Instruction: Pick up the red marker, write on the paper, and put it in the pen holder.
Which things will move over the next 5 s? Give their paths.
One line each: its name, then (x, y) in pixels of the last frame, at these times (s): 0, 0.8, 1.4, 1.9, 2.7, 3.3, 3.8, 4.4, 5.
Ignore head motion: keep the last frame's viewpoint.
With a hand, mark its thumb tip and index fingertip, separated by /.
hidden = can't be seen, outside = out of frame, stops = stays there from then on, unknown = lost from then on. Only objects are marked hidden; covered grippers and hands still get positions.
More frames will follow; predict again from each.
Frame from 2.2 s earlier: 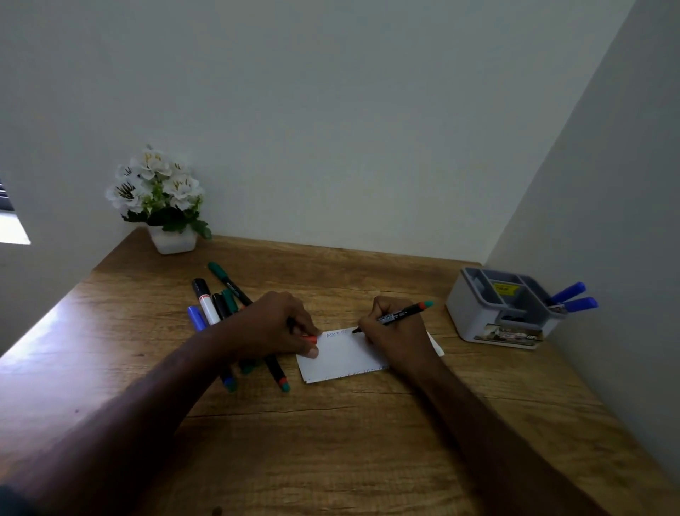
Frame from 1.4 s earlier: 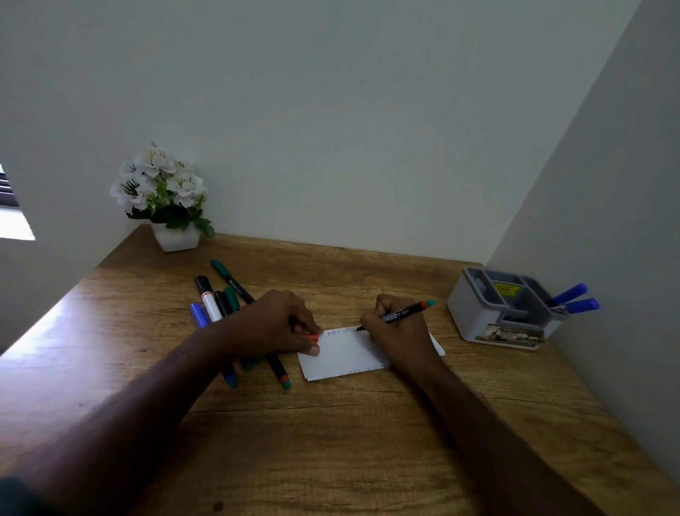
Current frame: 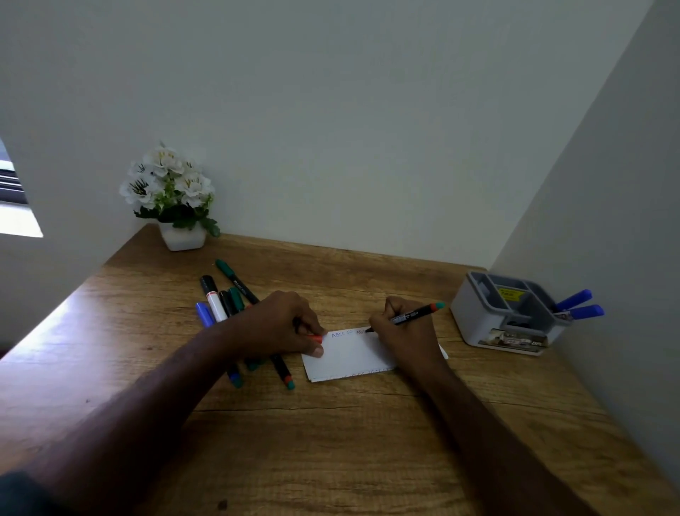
black marker with red cap: (409, 316) (407, 315) (410, 314) (413, 314) (410, 317) (396, 318) (378, 324) (357, 274) (465, 270)
left hand: (324, 345)/(330, 329) (323, 344)/(331, 327) (324, 345)/(331, 327) (324, 346)/(330, 328) (319, 341)/(324, 330) (328, 317)/(337, 311) (341, 330)/(347, 325) (343, 303)/(348, 299) (418, 274)/(414, 289)
right hand: (374, 319)/(388, 329) (374, 318)/(387, 328) (377, 318)/(388, 327) (378, 317)/(392, 328) (377, 311)/(381, 316) (371, 312)/(370, 322) (347, 320)/(352, 327) (336, 323)/(358, 291) (498, 266)/(495, 256)

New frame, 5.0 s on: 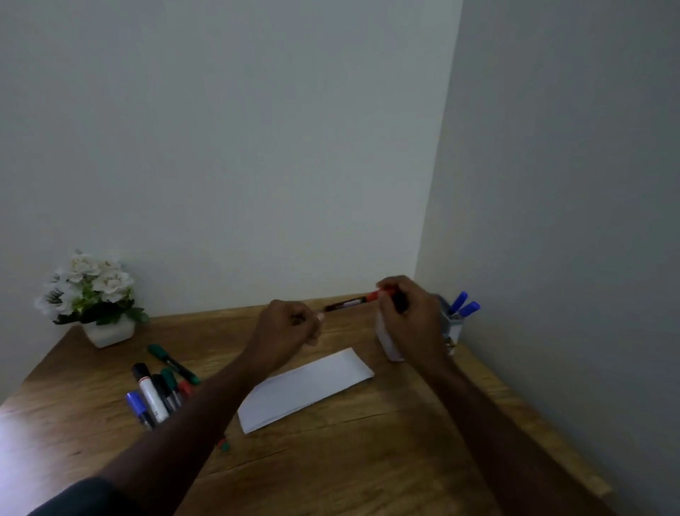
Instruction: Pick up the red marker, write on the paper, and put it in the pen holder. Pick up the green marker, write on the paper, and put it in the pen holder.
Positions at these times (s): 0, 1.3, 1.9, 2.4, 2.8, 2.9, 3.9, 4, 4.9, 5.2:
black marker with red cap: (361, 300) (453, 312) stops
black marker with green cap: (174, 365) (174, 365) (170, 361) (219, 346) (301, 344) (303, 346) (344, 354) (348, 350) stops
left hand: (322, 314)/(322, 327) (295, 328)/(289, 341) (139, 367)/(116, 385) (192, 346)/(195, 323) (281, 356)/(292, 345) (281, 360)/(296, 347) (272, 388)/(276, 371) stops
right hand: (382, 292)/(377, 285) (319, 326)/(318, 326) (174, 363)/(184, 362) (226, 339)/(229, 345) (287, 337)/(293, 350) (287, 333)/(298, 349) (312, 361)/(310, 363) (316, 362)/(317, 366) stops

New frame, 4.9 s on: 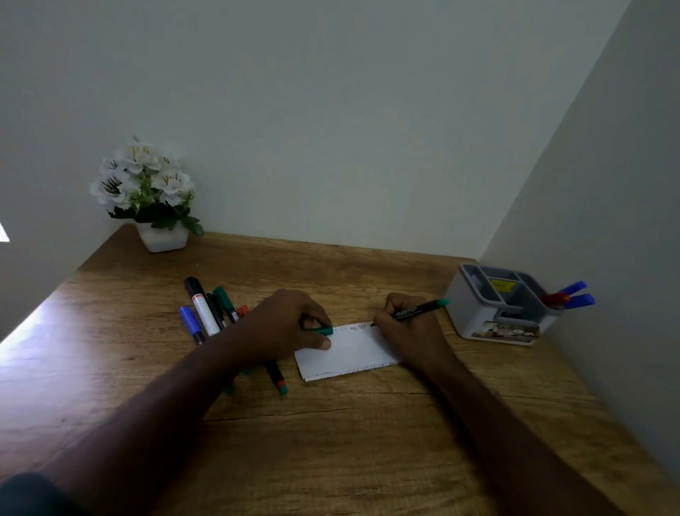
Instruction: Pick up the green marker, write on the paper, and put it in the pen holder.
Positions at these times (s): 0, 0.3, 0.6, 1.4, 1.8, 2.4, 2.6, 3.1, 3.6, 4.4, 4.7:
black marker with green cap: (412, 312) (413, 311) (413, 311) (415, 310) (416, 309) (417, 308) (418, 308) (419, 309) (419, 307) (430, 305) (431, 310)
left hand: (331, 339)/(335, 319) (331, 338)/(335, 319) (331, 339)/(335, 320) (332, 339)/(336, 321) (332, 339)/(336, 321) (332, 340)/(336, 321) (332, 340)/(336, 321) (332, 340)/(336, 322) (333, 340)/(337, 322) (332, 340)/(335, 322) (337, 317)/(339, 312)
right hand: (377, 316)/(384, 328) (377, 314)/(382, 326) (379, 314)/(385, 326) (381, 313)/(388, 325) (382, 312)/(389, 325) (383, 311)/(393, 324) (383, 310)/(393, 321) (386, 309)/(399, 322) (385, 308)/(392, 319) (395, 305)/(403, 317) (399, 296)/(393, 306)

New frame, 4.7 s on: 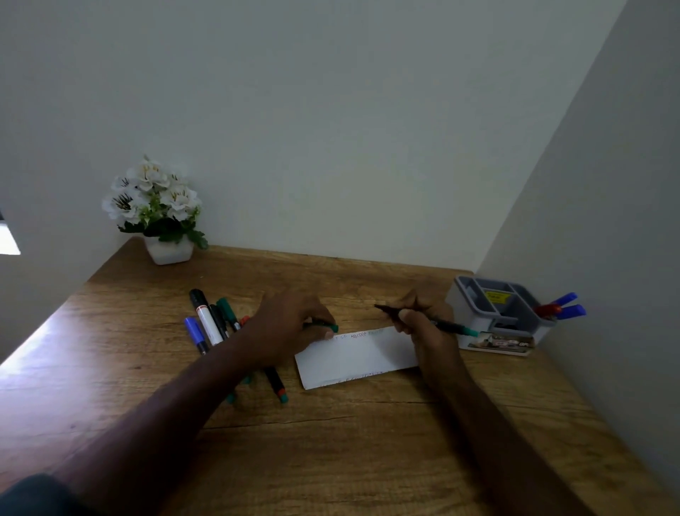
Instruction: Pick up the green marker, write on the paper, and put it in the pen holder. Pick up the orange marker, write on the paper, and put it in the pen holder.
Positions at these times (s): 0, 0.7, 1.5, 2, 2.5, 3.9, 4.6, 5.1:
black marker with green cap: (426, 320) (412, 326) (394, 325) (426, 254) (583, 273) (547, 302) stops
black marker with orange-red cap: (270, 373) (270, 373) (270, 373) (270, 373) (270, 373) (270, 373) (259, 360) (321, 303)
left hand: (336, 327)/(338, 323) (342, 321)/(348, 320) (369, 328)/(373, 335) (417, 283)/(426, 282) (459, 293)/(455, 296) (229, 324)/(229, 325) (237, 325)/(239, 327) (291, 318)/(300, 314)
right hand: (396, 307)/(390, 317) (387, 320)/(381, 326) (360, 320)/(368, 332) (404, 293)/(411, 273) (598, 263)/(594, 263) (259, 347)/(275, 347) (261, 377)/(268, 360) (328, 296)/(328, 298)

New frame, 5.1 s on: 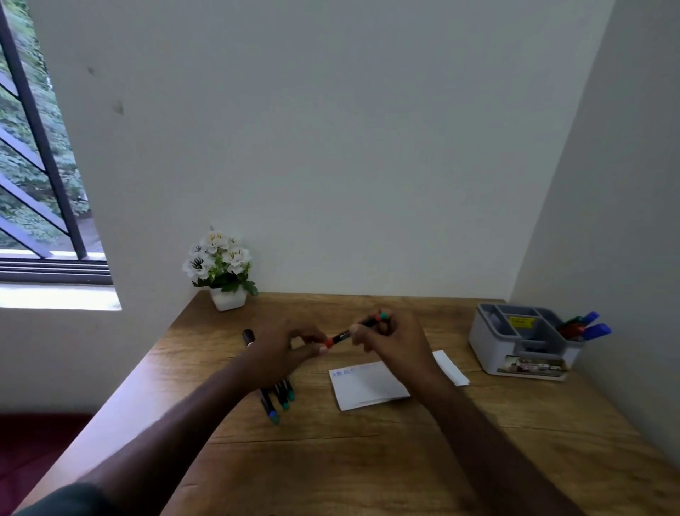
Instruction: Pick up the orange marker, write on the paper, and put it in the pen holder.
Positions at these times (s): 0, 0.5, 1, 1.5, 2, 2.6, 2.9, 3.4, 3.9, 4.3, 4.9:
black marker with orange-red cap: (350, 333) (409, 343) (454, 331) (444, 347) (453, 344) stops
left hand: (325, 347)/(332, 343) (390, 346)/(403, 351) (380, 345)/(395, 317) (374, 375)/(381, 362) (375, 372)/(381, 354) stops
right hand: (353, 326)/(353, 327) (401, 320)/(399, 341) (451, 305)/(438, 323) (413, 341)/(409, 348) (422, 346)/(428, 356) stops

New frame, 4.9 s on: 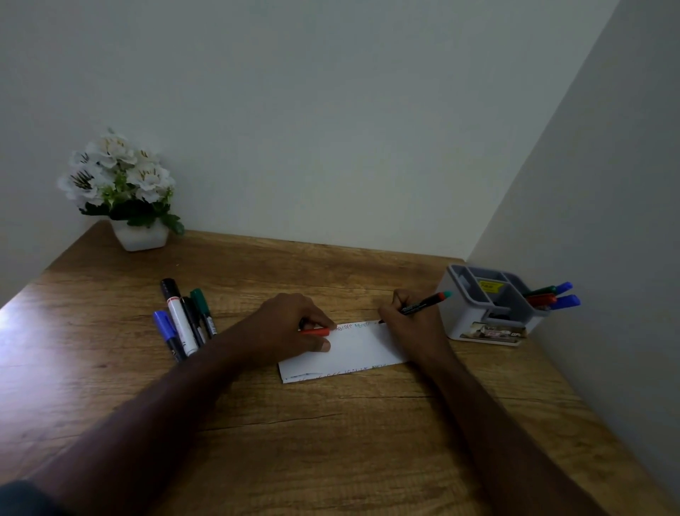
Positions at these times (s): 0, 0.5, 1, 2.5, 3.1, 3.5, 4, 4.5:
black marker with orange-red cap: (416, 307) (418, 307) (422, 307) (426, 304) (428, 304) (426, 304) (456, 308) (425, 312)
left hand: (332, 338)/(339, 316) (332, 339)/(339, 318) (331, 338)/(338, 318) (333, 339)/(339, 319) (332, 340)/(339, 318) (332, 340)/(339, 319) (332, 340)/(337, 319) (340, 317)/(346, 302)
right hand: (382, 306)/(390, 317) (381, 304)/(392, 317) (385, 304)/(397, 317) (393, 307)/(404, 317) (395, 304)/(403, 315) (394, 305)/(401, 315) (416, 297)/(418, 305) (390, 309)/(389, 318)

